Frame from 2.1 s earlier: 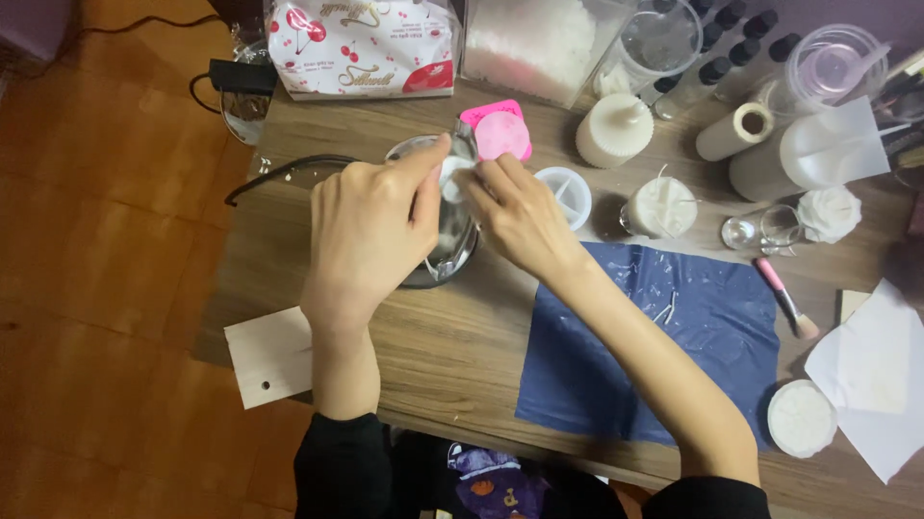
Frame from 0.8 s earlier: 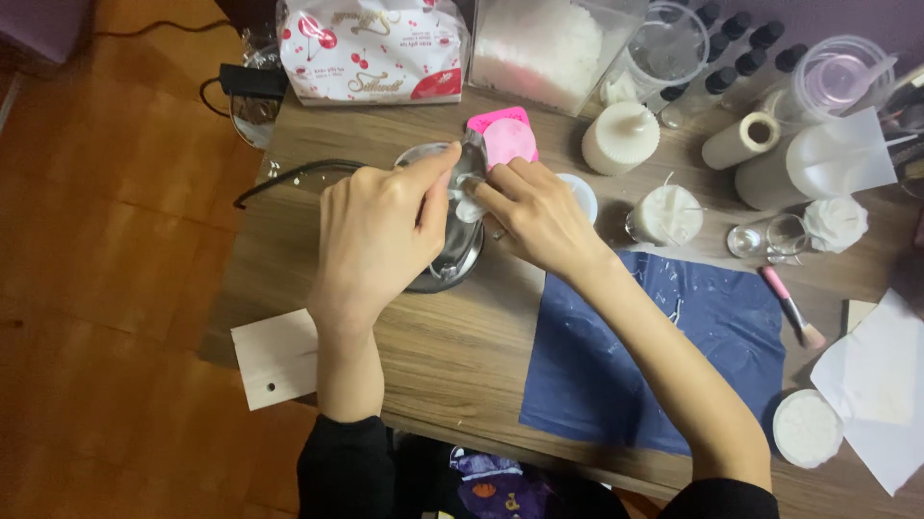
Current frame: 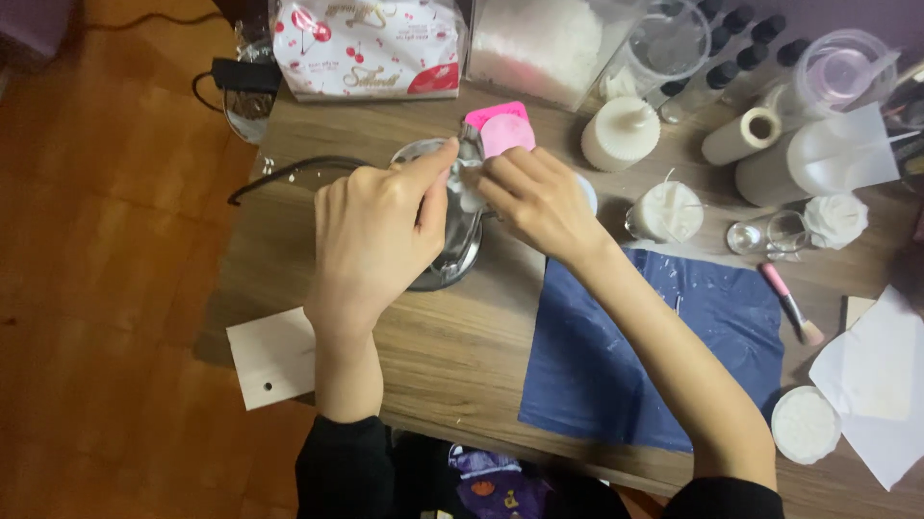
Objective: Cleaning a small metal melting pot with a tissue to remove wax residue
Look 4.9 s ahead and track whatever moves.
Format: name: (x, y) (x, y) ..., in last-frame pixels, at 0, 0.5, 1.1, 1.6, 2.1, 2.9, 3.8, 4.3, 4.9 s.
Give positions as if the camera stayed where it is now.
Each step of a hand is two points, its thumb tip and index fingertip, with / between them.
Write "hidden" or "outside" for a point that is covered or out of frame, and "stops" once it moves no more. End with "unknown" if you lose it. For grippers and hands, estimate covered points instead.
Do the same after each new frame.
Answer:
crumpled white tissue: (466, 185) (468, 221) (493, 265) (462, 182) (480, 161) (456, 199) (449, 225) (465, 170) (450, 189)
left hand: (436, 173)/(455, 149) (444, 181)/(459, 152) (433, 182)/(460, 168) (435, 183)/(455, 167) (433, 174)/(453, 154) (434, 180)/(454, 161) (438, 185)/(461, 168) stops
right hand: (487, 180)/(484, 184) (492, 230)/(461, 210) (500, 268)/(488, 252) (469, 187)/(466, 186) (456, 188)/(458, 195) (475, 200)/(469, 199) (456, 233)/(456, 223) (477, 191)/(467, 189) (477, 204)/(473, 202)

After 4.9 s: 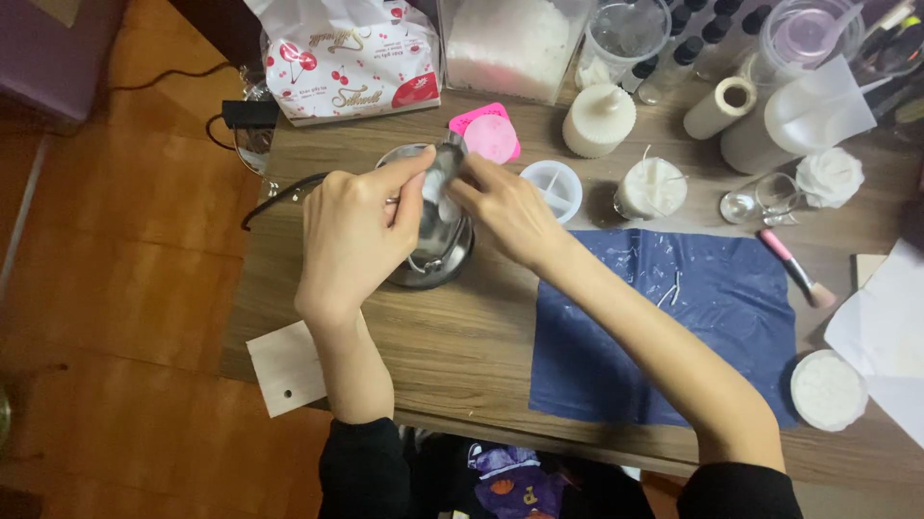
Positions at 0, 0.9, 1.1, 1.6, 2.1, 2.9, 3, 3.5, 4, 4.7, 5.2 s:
small steel melting pot: (432, 206) (440, 200) (444, 188) (439, 181) (437, 189) (439, 193) (439, 190) (439, 193) (443, 190) (444, 188) (429, 195)
crumpled white tissue: (433, 187) (424, 195) (408, 240) (400, 237) (408, 218) (424, 193) (423, 221) (435, 208) (425, 240) (408, 212) (447, 150)
left hand: (412, 179)/(431, 164) (412, 174)/(436, 153) (413, 162)/(442, 139) (409, 159)/(433, 131) (404, 161)/(435, 139) (414, 163)/(440, 141) (414, 160)/(441, 139) (408, 159)/(437, 136) (397, 155)/(421, 104) (395, 170)/(428, 132) (404, 175)/(433, 156)
right hand: (460, 199)/(456, 197) (448, 202)/(453, 206) (404, 245)/(418, 246) (423, 238)/(419, 230) (432, 225)/(438, 224) (451, 209)/(445, 210) (440, 241)/(436, 242) (468, 218)/(471, 228) (447, 252)/(449, 253) (397, 222)/(396, 213) (441, 154)/(431, 159)

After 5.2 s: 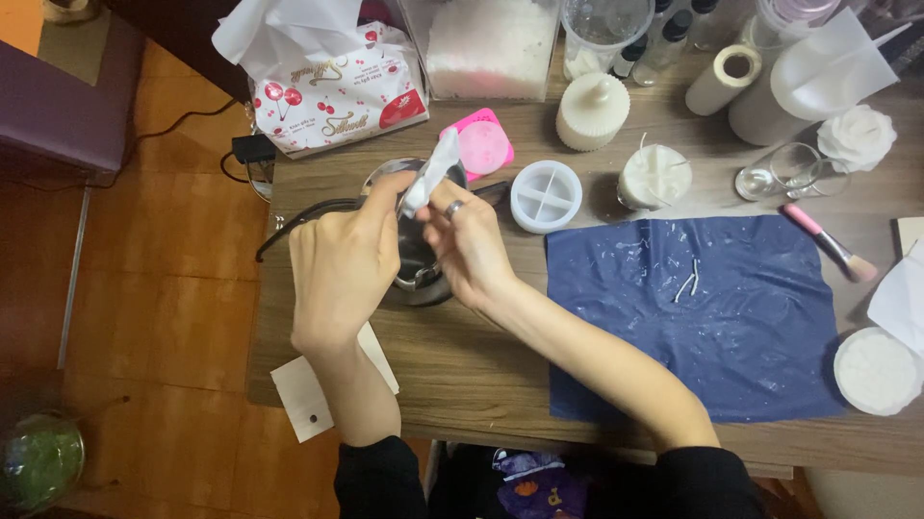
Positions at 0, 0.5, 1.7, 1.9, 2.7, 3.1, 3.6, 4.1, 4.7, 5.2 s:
crumpled white tissue: (430, 172) (438, 165) (459, 152) (431, 141) (465, 174) (466, 192) (424, 204) hidden hidden (414, 216)
left hand: (383, 208)/(410, 184) (382, 212)/(413, 182) (390, 211)/(428, 182) (387, 211)/(420, 195) (375, 221)/(416, 172) (374, 221)/(416, 173) (385, 223)/(425, 176) (391, 227)/(425, 177) (383, 206)/(421, 187) (373, 196)/(408, 183)
right hand: (423, 177)/(416, 182) (432, 174)/(427, 180) (454, 180)/(454, 166) (456, 164)/(432, 158) (475, 185)/(486, 184) (466, 205)/(490, 200) (440, 260)/(431, 246) (443, 266)/(414, 263) (427, 239)/(432, 238) (420, 241)/(419, 222)

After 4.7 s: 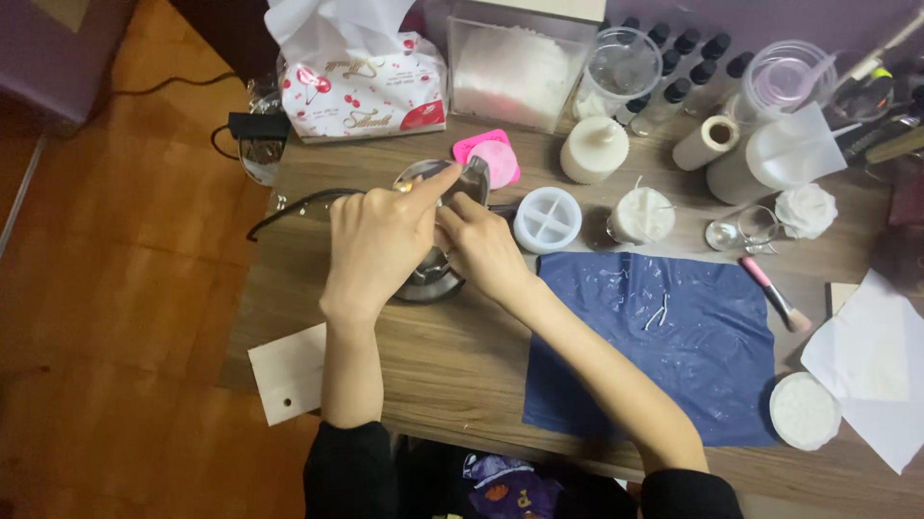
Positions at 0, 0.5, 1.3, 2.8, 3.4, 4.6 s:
small steel melting pot: (440, 216) (438, 215) (437, 213) (448, 209) (446, 209) (418, 260)
crumpled white tissue: hidden (441, 205) hidden hidden hidden (540, 293)
left hand: (422, 189)/(459, 178) (417, 178)/(448, 172) (420, 182)/(456, 176) (420, 186)/(462, 172) (421, 182)/(464, 170) (333, 205)/(367, 198)
right hand: (440, 231)/(446, 231) (443, 229)/(444, 212) (408, 192)/(422, 184) (420, 247)/(407, 237) (441, 245)/(437, 236) (550, 280)/(536, 273)

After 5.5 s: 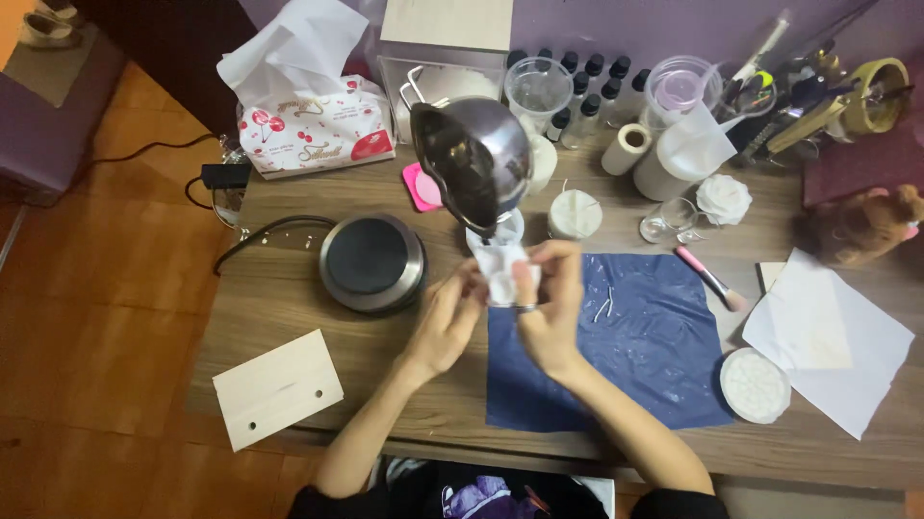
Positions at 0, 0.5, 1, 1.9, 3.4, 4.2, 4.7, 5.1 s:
small steel melting pot: (471, 159) (453, 191) (494, 210) (505, 239) (489, 231) (517, 253) (566, 290) (528, 259)
crumpled white tissue: (504, 271) (482, 287) (552, 241) (574, 208) (548, 236) (576, 233) (585, 236) (592, 239)
left hand: (488, 286)/(496, 271) (490, 262)/(486, 257) (519, 291)/(499, 292) (507, 311)/(495, 309) (496, 308)/(488, 315) (511, 328)/(506, 321) (536, 345)/(527, 337) (510, 323)/(500, 322)
right hand: (522, 264)/(538, 260) (484, 289)/(478, 275) (550, 246)/(554, 247) (576, 202)/(589, 182) (542, 232)/(539, 223) (542, 233)/(548, 226) (566, 225)/(567, 201) (588, 247)/(589, 229)

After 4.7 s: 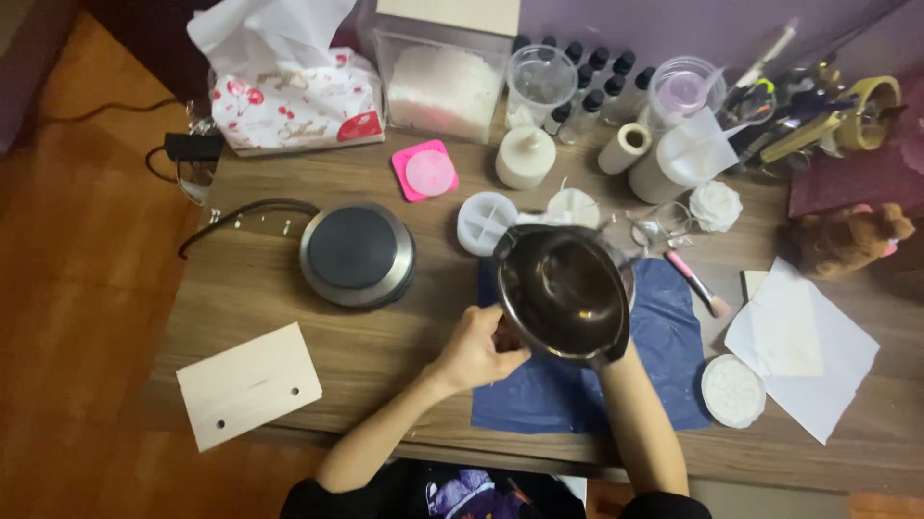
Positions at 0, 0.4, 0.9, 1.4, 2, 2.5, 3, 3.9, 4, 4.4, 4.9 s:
small steel melting pot: (564, 291) (527, 256) (527, 255) (530, 267) (533, 263) (555, 288) (538, 289) (525, 249) (520, 250) (539, 280) (534, 271)
crumpled white tissue: (590, 237) (597, 240) (584, 202) (589, 218) (596, 238) (604, 228) hidden hidden hidden (590, 227) (589, 220)
left hand: (531, 346)/(522, 338) (505, 322)/(495, 321) (502, 331)/(497, 327) (504, 320)/(493, 325) (499, 314)/(488, 317) (509, 330)/(493, 333) (500, 317)/(481, 330) (497, 293)/(475, 311) (495, 291)/(470, 313) (508, 318)/(483, 329) (499, 314)/(483, 322)
right hand: (571, 225)/(571, 198) (594, 249)/(593, 230) (583, 215)/(582, 203) (551, 243)/(557, 231) (597, 233)/(596, 226) (594, 226)/(590, 227) (548, 231)/(550, 226) (549, 259)/(545, 256) (555, 261)/(549, 257) (564, 246)/(565, 222) (600, 221)/(599, 213)

